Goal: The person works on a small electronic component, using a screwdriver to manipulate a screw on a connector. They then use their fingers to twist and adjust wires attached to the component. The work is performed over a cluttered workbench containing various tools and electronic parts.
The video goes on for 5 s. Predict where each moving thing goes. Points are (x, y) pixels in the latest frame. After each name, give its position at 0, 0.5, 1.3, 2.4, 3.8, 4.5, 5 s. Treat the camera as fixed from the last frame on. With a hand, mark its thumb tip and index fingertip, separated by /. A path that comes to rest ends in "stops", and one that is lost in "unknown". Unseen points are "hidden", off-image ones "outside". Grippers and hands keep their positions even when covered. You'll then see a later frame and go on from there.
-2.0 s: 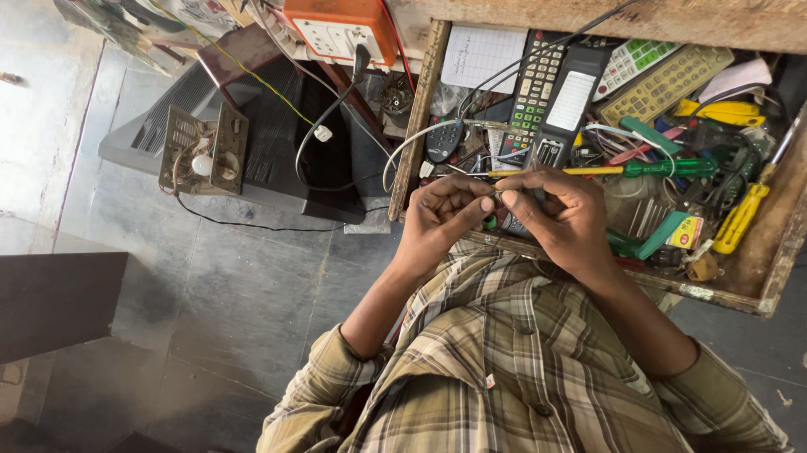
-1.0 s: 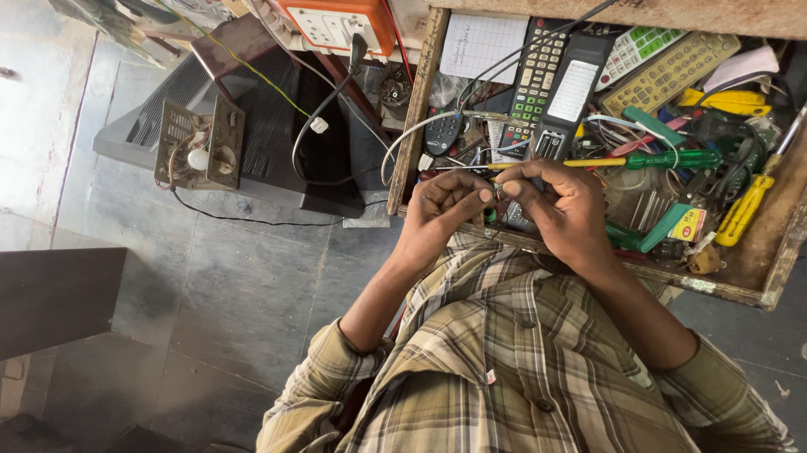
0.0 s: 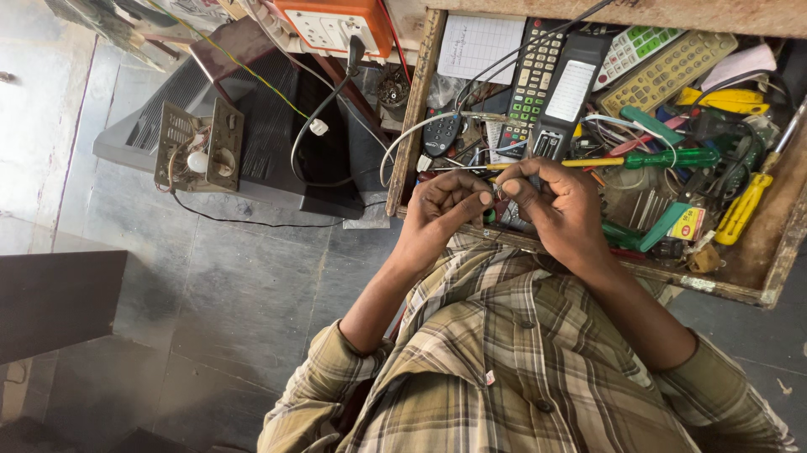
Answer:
small electronic connector with wires: (496, 189) (495, 189) (496, 191) (472, 186) (477, 193) (480, 194) (491, 201)
slim pointed metal tool: (537, 184) (536, 182) (539, 178) (497, 213) (488, 212) (489, 212) (517, 199)
left hand: (486, 197)/(491, 194) (485, 198)/(490, 196) (482, 202)/(487, 191) (456, 196)/(467, 191) (465, 205)/(473, 197) (466, 203)/(473, 200) (475, 212)/(480, 209)
right hand: (505, 184)/(503, 184) (506, 183)/(504, 183) (510, 178)/(505, 179) (500, 231)/(493, 227) (489, 230)/(495, 215) (491, 228)/(495, 216) (517, 210)/(518, 194)

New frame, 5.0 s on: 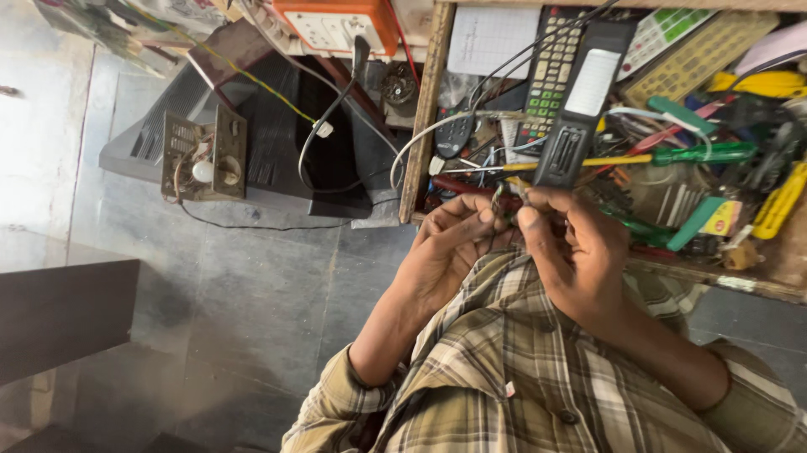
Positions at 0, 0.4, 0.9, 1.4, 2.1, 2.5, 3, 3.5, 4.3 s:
small electronic connector with wires: (498, 204) (507, 216) (498, 213) (473, 197) (478, 195) (477, 196) (481, 200) stops
slim pointed metal tool: (526, 201) (552, 211) (545, 201) (506, 229) (489, 224) (492, 226) stops
left hand: (482, 216)/(488, 212) (493, 226)/(503, 221) (488, 220)/(495, 211) (471, 209)/(479, 205) (471, 209)/(483, 204) (472, 213)/(481, 206) stops
right hand: (527, 214)/(527, 196) (521, 211)/(512, 204) (525, 201)/(518, 215) (493, 241)/(513, 215) (497, 245)/(501, 226) (499, 248)/(503, 232) stops

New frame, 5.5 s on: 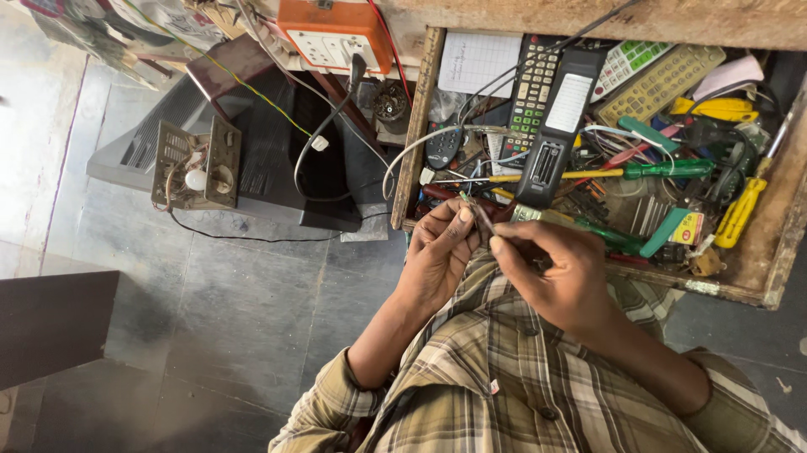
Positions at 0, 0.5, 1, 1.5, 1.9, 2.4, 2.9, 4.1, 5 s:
small electronic connector with wires: (467, 201) (486, 212) (491, 224) (487, 225) (494, 232) (503, 228) (494, 220) (493, 227) (491, 229)
slim pointed metal tool: (488, 224) (525, 197) (526, 186) (525, 203) (528, 227) (522, 199) (523, 198) (525, 202) (520, 219)
left hand: (460, 216)/(469, 212) (473, 218)/(484, 221) (475, 235)/(484, 222) (478, 226)/(487, 223) (488, 239)/(485, 230) (499, 235)/(496, 228) (490, 226)/(491, 218) (482, 227)/(487, 221) (480, 233)/(485, 230)
right hand: (499, 245)/(499, 229) (498, 217)/(483, 188) (503, 214)/(498, 209) (505, 225)/(498, 220) (506, 243)/(505, 226) (512, 224)/(506, 223) (504, 218)/(504, 221) (506, 224)/(502, 222) (499, 230)/(499, 222)

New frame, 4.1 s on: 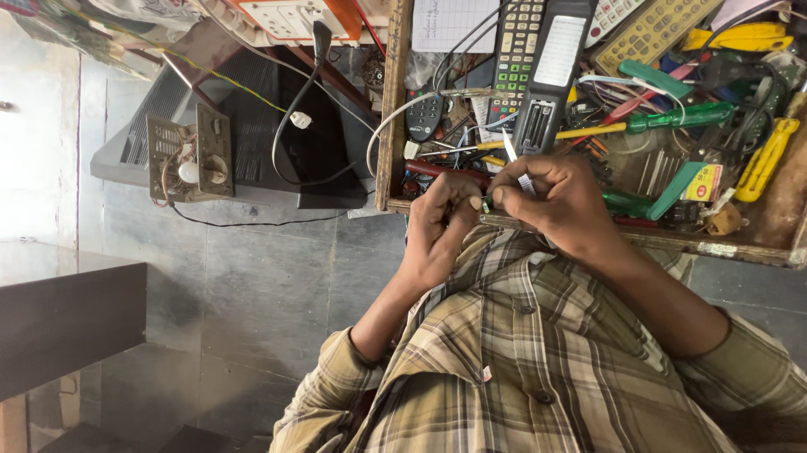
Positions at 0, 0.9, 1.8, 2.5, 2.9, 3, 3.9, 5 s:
small electronic connector with wires: (485, 201) (481, 206) (483, 197) (455, 188) (462, 188) (461, 188) (467, 164) (513, 141)
slim pointed metal tool: (520, 170) (512, 191) (521, 168) (496, 170) (508, 170) (514, 168) (628, 132) (603, 87)
left hand: (473, 203)/(477, 197) (469, 210)/(473, 208) (466, 202)/(470, 202) (439, 185)/(443, 180) (444, 188)/(453, 182) (446, 188)/(453, 184) (463, 168)/(479, 152) (506, 146)/(505, 138)
right hand: (501, 196)/(495, 194) (490, 205)/(488, 197) (500, 186)/(498, 189) (474, 194)/(460, 182) (483, 190)/(479, 185) (491, 185)/(487, 181) (594, 130)/(595, 119) (569, 123)/(568, 115)

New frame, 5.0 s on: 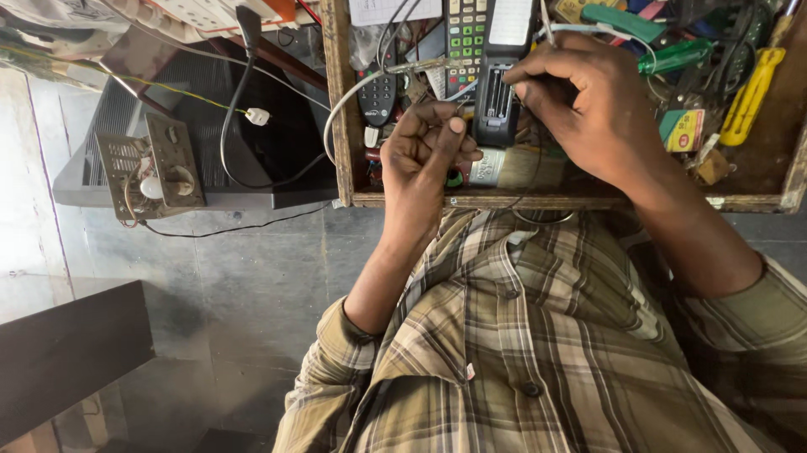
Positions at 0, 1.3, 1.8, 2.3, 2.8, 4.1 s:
small electronic connector with wires: (464, 116) (471, 128) (477, 135) (474, 135) (471, 136) (478, 138)
slim pointed metal tool: (551, 44) (532, 91) (530, 92) (520, 107) (522, 97) (516, 105)
thin black wire: (538, 157) (511, 172) (510, 173) stops
left hand: (456, 122)/(456, 113) (457, 141)/(473, 133) (466, 148)/(471, 142) (462, 146)/(472, 140) (460, 146)/(470, 140) (467, 147)/(474, 141)
right hand: (520, 89)/(518, 80) (485, 116)/(483, 106) (491, 111)/(494, 106) (483, 129)/(483, 120) (490, 116)/(497, 118) (489, 132)/(490, 126)

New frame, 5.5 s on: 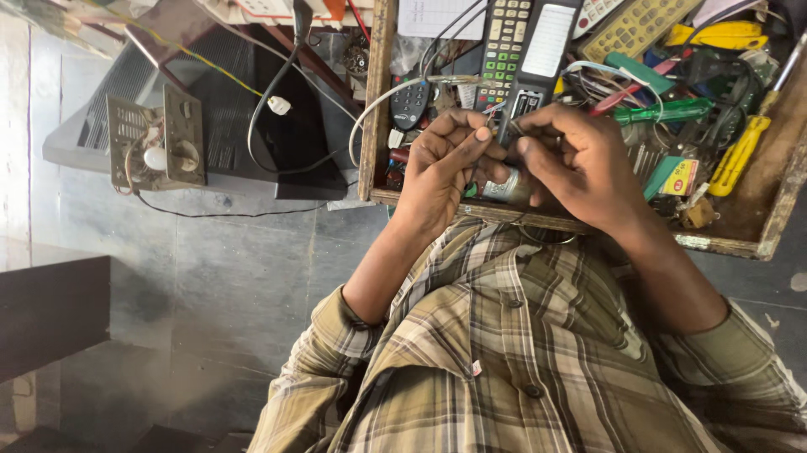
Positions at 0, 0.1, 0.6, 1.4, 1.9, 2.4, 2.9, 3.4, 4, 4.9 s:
small electronic connector with wires: (488, 122) (491, 121) (498, 124) (509, 146) (519, 148) (515, 147) (512, 144) (501, 135) (491, 119) (493, 129)
slim pointed metal tool: (520, 131) (518, 128) (519, 134) (550, 118) (564, 134) (560, 136) (563, 138) (554, 121) (509, 133) (508, 138)
thin black wire: hidden hidden (534, 212) (541, 199) (545, 199) (541, 200) (540, 200) (539, 194) (529, 209) hidden
left hand: (478, 133)/(484, 128) (481, 131)/(484, 125) (491, 135)/(493, 127) (502, 146)/(499, 138) (508, 158)/(508, 145) (505, 156)/(504, 144) (499, 151)/(499, 142) (492, 142)/(490, 133) (480, 132)/(486, 114) (491, 140)/(489, 121)
right hand: (524, 147)/(518, 134) (524, 147)/(514, 140) (526, 151)/(514, 140) (548, 136)/(536, 109) (529, 140)/(528, 133) (530, 144)/(530, 143) (537, 144)/(532, 139) (548, 129)/(522, 122) (519, 152)/(511, 132) (524, 151)/(509, 130)

